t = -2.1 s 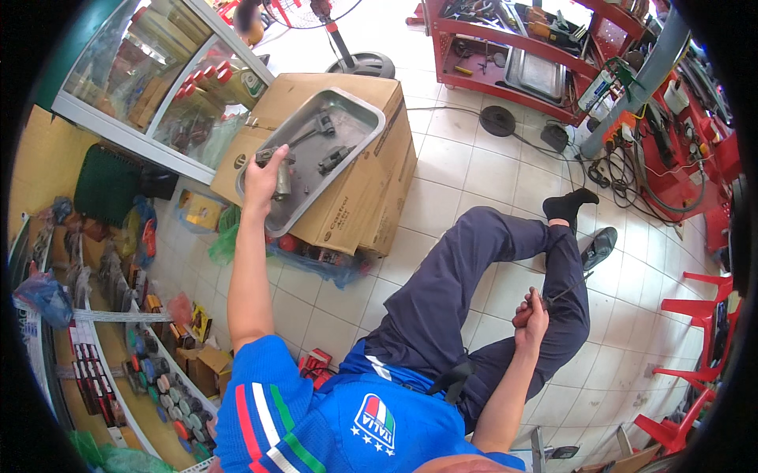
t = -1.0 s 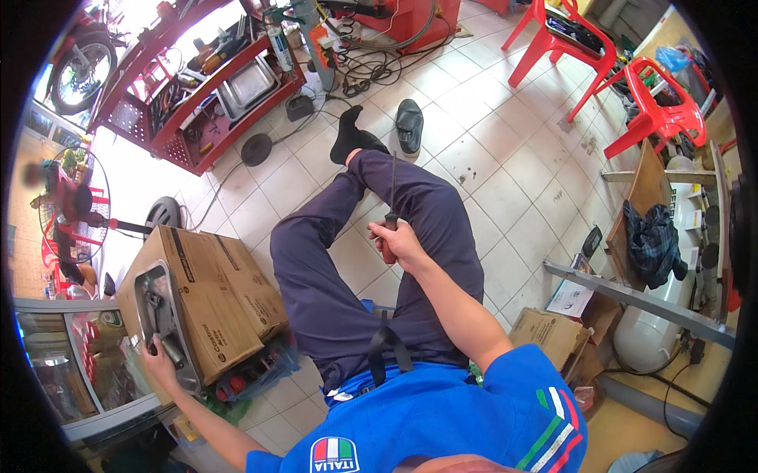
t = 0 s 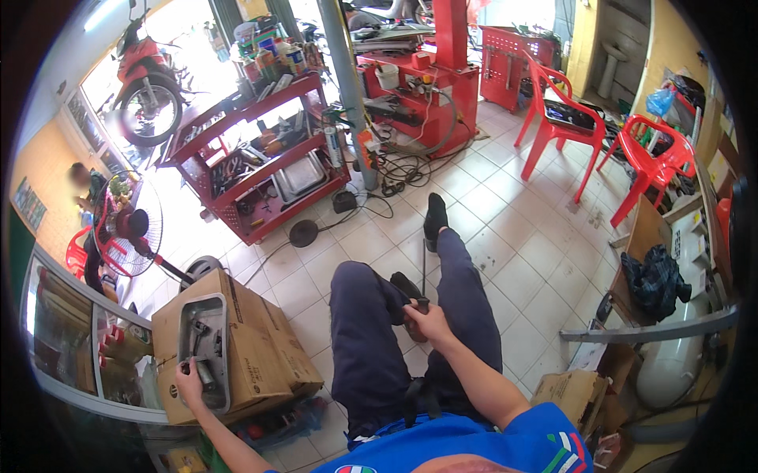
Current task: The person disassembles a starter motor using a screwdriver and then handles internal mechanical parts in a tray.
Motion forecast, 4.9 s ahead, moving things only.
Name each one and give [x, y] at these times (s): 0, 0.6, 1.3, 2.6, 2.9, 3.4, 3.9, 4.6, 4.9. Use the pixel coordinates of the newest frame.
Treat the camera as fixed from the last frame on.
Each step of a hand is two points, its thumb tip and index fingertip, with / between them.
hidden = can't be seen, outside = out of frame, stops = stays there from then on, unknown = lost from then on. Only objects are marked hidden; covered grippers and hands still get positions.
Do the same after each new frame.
red and black handled screwdriver: [423, 296] [428, 296] [441, 292] [245, 302] [218, 308] [211, 310] [208, 309] [196, 326] [198, 321]
dark metal chain breaker tool: [217, 341] [217, 341] [217, 341] [217, 341] [217, 341] [217, 341] [217, 338] [190, 342] [183, 334]
left hand: [192, 358]/[185, 363] [192, 360]/[186, 365] [193, 358]/[190, 362] [194, 346]/[176, 348] [201, 336]/[196, 328] [223, 338]/[212, 328] [232, 343]/[223, 333] [213, 345]/[201, 337] [198, 337]/[188, 331]
right hand: [406, 305]/[406, 309] [411, 308]/[409, 308] [420, 316]/[416, 308] [272, 306]/[260, 288] [236, 305]/[230, 293] [227, 309]/[222, 295] [225, 301]/[219, 291] [221, 324]/[216, 314] [229, 309]/[218, 296]

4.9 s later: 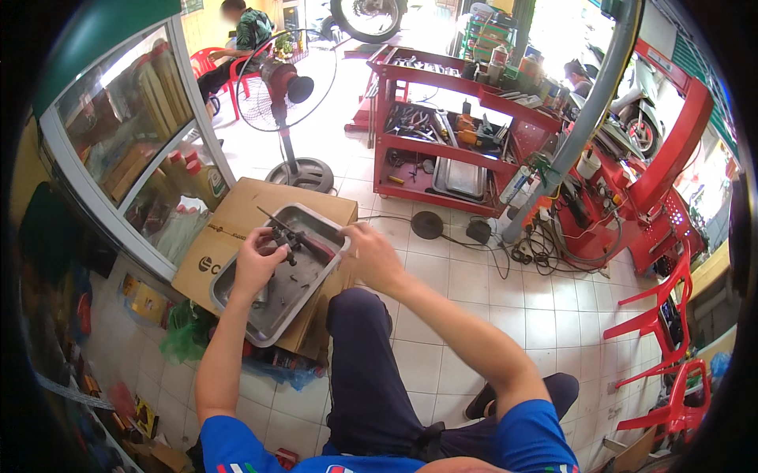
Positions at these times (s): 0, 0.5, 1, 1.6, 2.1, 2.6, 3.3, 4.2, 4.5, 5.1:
dark metal chain breaker tool: [283, 242] [500, 242] [535, 272] [536, 287] [533, 290] [537, 287] stops
left hand: [287, 248]/[279, 232] [492, 241]/[491, 226] [525, 255]/[518, 262] [519, 273]/[513, 278] [513, 268]/[509, 282] [518, 277]/[517, 261] [515, 275]/[515, 257] [510, 283]/[514, 258] stops
right hand: [345, 253]/[345, 233] [512, 275]/[508, 270] [530, 276]/[527, 275] [545, 281]/[528, 291] [541, 287]/[524, 295] [540, 286]/[527, 291] [546, 284]/[532, 293] [542, 287]/[530, 295] stops

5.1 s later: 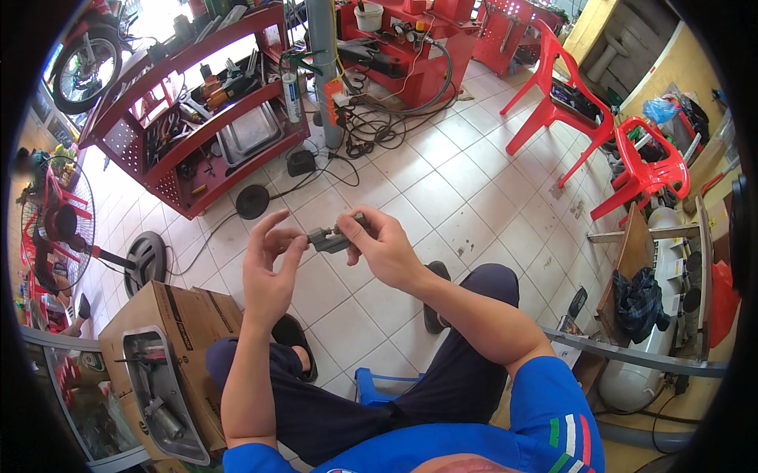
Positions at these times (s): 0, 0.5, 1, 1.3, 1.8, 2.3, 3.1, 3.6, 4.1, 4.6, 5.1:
dark metal chain breaker tool: [333, 240] [333, 239] [334, 236] [334, 236] [333, 237] [327, 242] [318, 238] stops
left hand: [302, 243]/[286, 212] [301, 245]/[285, 213] [301, 242]/[285, 212] [301, 241]/[288, 214] [301, 240]/[288, 214] [325, 253]/[316, 228] [315, 249]/[307, 227] stops
right hand: [342, 218]/[340, 233] [343, 217]/[341, 232] [346, 215]/[343, 230] [343, 216]/[342, 230] [344, 217]/[344, 232] [341, 224]/[338, 237] [348, 216]/[346, 212] [350, 220]/[348, 213] [350, 223]/[347, 206] [350, 226]/[346, 219] [347, 223]/[344, 219]

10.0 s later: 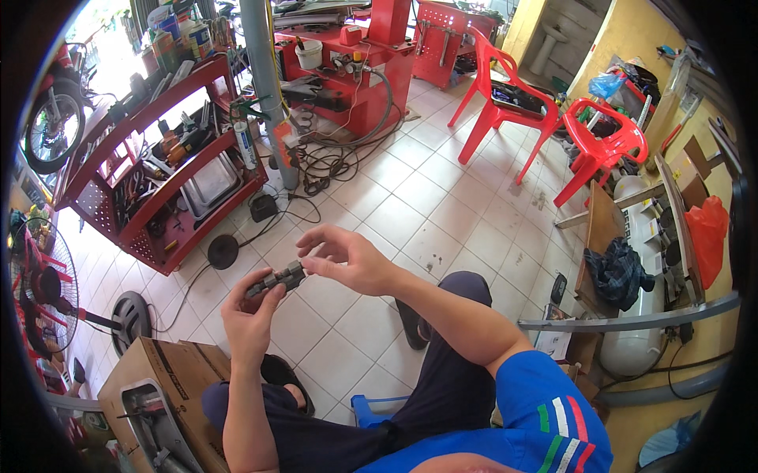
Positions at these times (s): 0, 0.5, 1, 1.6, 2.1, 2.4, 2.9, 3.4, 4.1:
dark metal chain breaker tool: [280, 279] [283, 280] [284, 277] [279, 277] [281, 279] [283, 279] [282, 274] [292, 275] [299, 274]
right hand: [307, 261]/[304, 250] [307, 270]/[304, 257] [307, 256]/[306, 255] [309, 253]/[305, 249] [305, 262]/[305, 264] [305, 260]/[303, 258] [310, 254]/[306, 246] [308, 283]/[299, 254] [305, 280]/[300, 269]

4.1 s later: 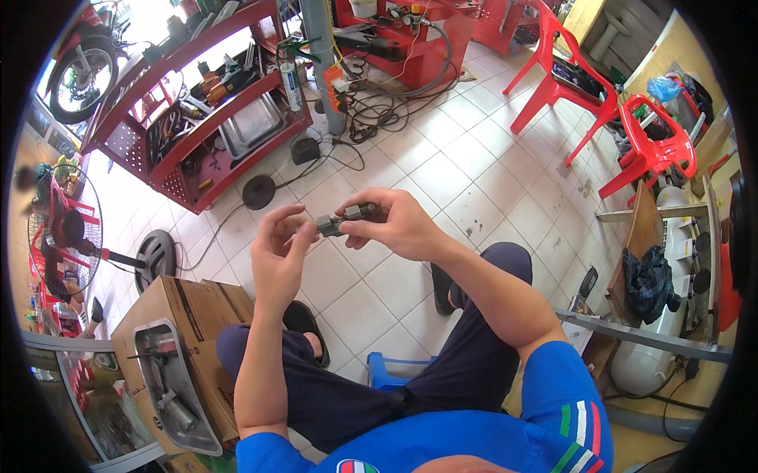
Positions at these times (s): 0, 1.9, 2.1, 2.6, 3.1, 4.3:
left hand: [310, 227]/[300, 204] [309, 228]/[294, 202] [310, 231]/[294, 203] [308, 229]/[295, 204] [307, 229]/[293, 202] [311, 258]/[306, 232]
right hand: [346, 226]/[341, 215] [347, 223]/[343, 210] [346, 224]/[342, 211] [347, 225]/[343, 211] [347, 223]/[343, 210] [355, 240]/[350, 223]

